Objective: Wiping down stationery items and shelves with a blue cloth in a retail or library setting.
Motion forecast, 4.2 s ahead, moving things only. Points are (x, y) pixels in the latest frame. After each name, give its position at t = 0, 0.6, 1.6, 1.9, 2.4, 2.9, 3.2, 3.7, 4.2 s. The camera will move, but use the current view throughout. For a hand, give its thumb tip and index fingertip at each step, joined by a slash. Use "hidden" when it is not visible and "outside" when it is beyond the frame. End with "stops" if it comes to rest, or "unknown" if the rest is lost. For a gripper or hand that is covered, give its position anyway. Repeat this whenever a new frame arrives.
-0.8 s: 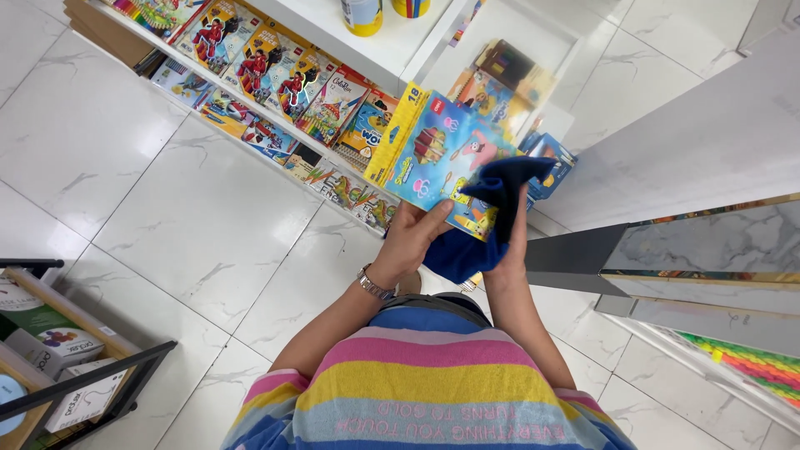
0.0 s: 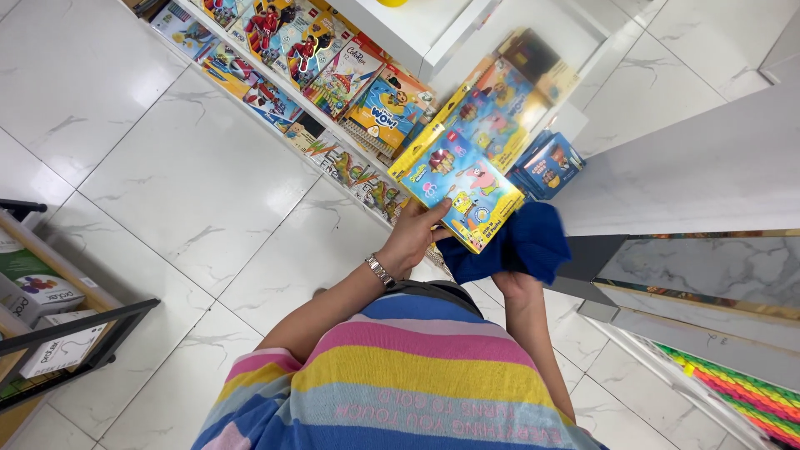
dark blue cloth: (519, 246) (522, 166) (547, 158) (586, 103) (574, 84) (469, 105) (466, 154) (490, 182) (542, 204)
blue and yellow SpongeBob pencil box: (458, 188) (426, 195) stops
yellow and white pencil tube: (392, 3) (392, 3) (392, 3) (392, 3) outside (467, 82) (452, 46) outside outside
left hand: (448, 203)/(451, 194) (440, 214)/(438, 210) (411, 190)/(399, 179) (403, 15)/outside outside (457, 165)/(438, 91) (468, 138)/(435, 60) outside outside
right hand: (523, 215)/(501, 203) (537, 145)/(535, 137) (556, 130)/(565, 134) (631, 81)/(618, 67) (638, 81)/(619, 42) (493, 121)/(490, 70) (480, 130)/(469, 103) (483, 183)/(502, 160) (565, 183)/(562, 178)

